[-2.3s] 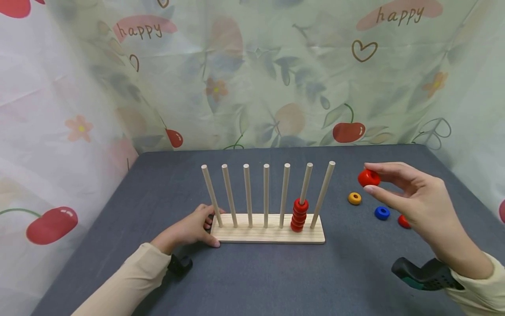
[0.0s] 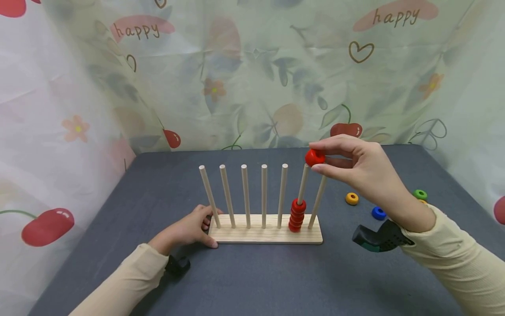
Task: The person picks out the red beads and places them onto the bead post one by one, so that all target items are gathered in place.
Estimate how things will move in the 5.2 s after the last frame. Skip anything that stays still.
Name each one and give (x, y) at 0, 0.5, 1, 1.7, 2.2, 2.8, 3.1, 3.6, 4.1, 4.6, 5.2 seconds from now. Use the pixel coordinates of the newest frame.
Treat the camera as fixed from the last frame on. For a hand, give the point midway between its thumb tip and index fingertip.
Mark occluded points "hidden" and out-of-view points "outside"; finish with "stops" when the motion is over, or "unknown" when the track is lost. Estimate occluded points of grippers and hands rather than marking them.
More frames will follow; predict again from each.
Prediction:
red wooden bead: (315, 158) (312, 161) (310, 163) (309, 162) (307, 164) (300, 198) stops
right hand: (311, 159) (307, 162) (305, 164) (304, 163) (305, 164) (305, 165) (305, 165) (313, 159) (334, 160) (360, 162) (381, 173)

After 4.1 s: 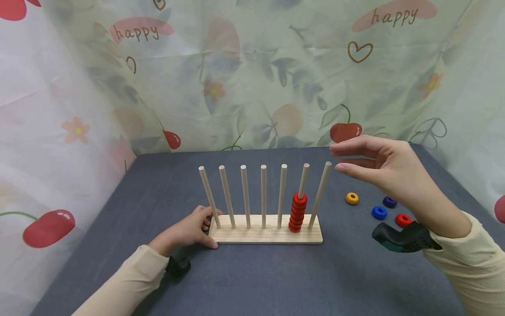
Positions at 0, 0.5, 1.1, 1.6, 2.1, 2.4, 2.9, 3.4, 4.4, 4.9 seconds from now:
right hand: (333, 160) (359, 161) (381, 172) (391, 186) (397, 202) (399, 207) (399, 210) (397, 212) (394, 216) (393, 217)

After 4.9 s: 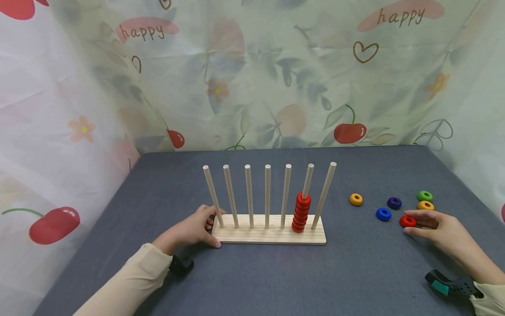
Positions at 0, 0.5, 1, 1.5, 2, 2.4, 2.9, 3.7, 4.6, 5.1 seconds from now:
red wooden bead: (408, 221) (408, 221) (408, 221) (409, 218) (408, 213) (405, 211) (402, 208) (396, 204) (386, 194) (382, 186)
right hand: (397, 218) (397, 218) (398, 218) (397, 215) (394, 209) (391, 206) (388, 204) (383, 199) (375, 191) (372, 185)

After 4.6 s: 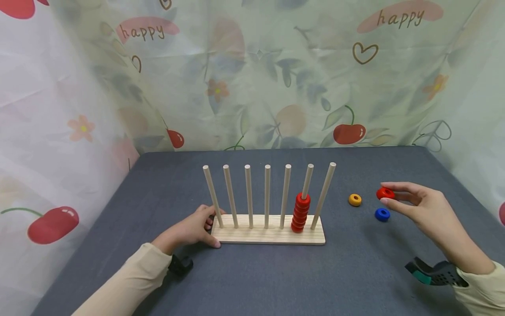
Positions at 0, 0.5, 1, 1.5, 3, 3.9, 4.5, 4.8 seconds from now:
red wooden bead: (385, 194) (381, 187) (376, 183) (371, 180) (344, 161) (318, 158) (315, 160) (314, 159)
right hand: (374, 191) (371, 185) (367, 181) (363, 178) (337, 162) (312, 160) (308, 161) (307, 161)

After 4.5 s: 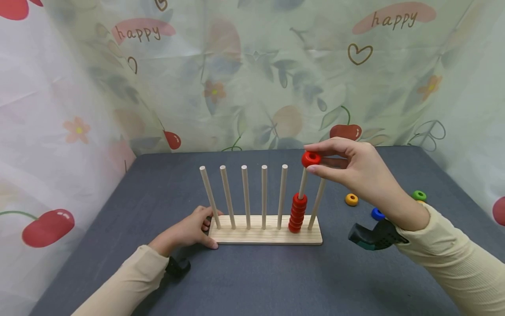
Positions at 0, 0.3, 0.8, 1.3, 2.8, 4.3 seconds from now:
red wooden bead: (311, 160) (310, 159) (309, 160) (309, 162) (301, 192) (301, 192)
right hand: (304, 161) (303, 161) (303, 162) (302, 163) (306, 162) (382, 161)

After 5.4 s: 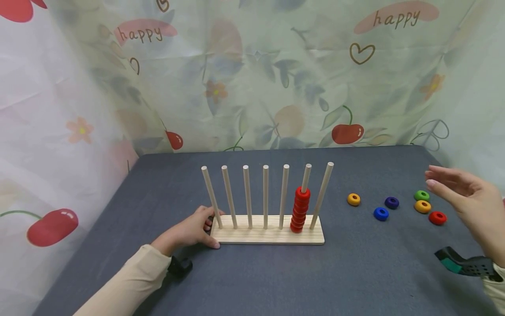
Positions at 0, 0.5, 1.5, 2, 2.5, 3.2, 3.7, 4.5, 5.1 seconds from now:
right hand: (420, 174) (434, 179) (442, 192) (435, 199) (432, 206) (424, 213) (427, 214) (430, 210) (428, 205)

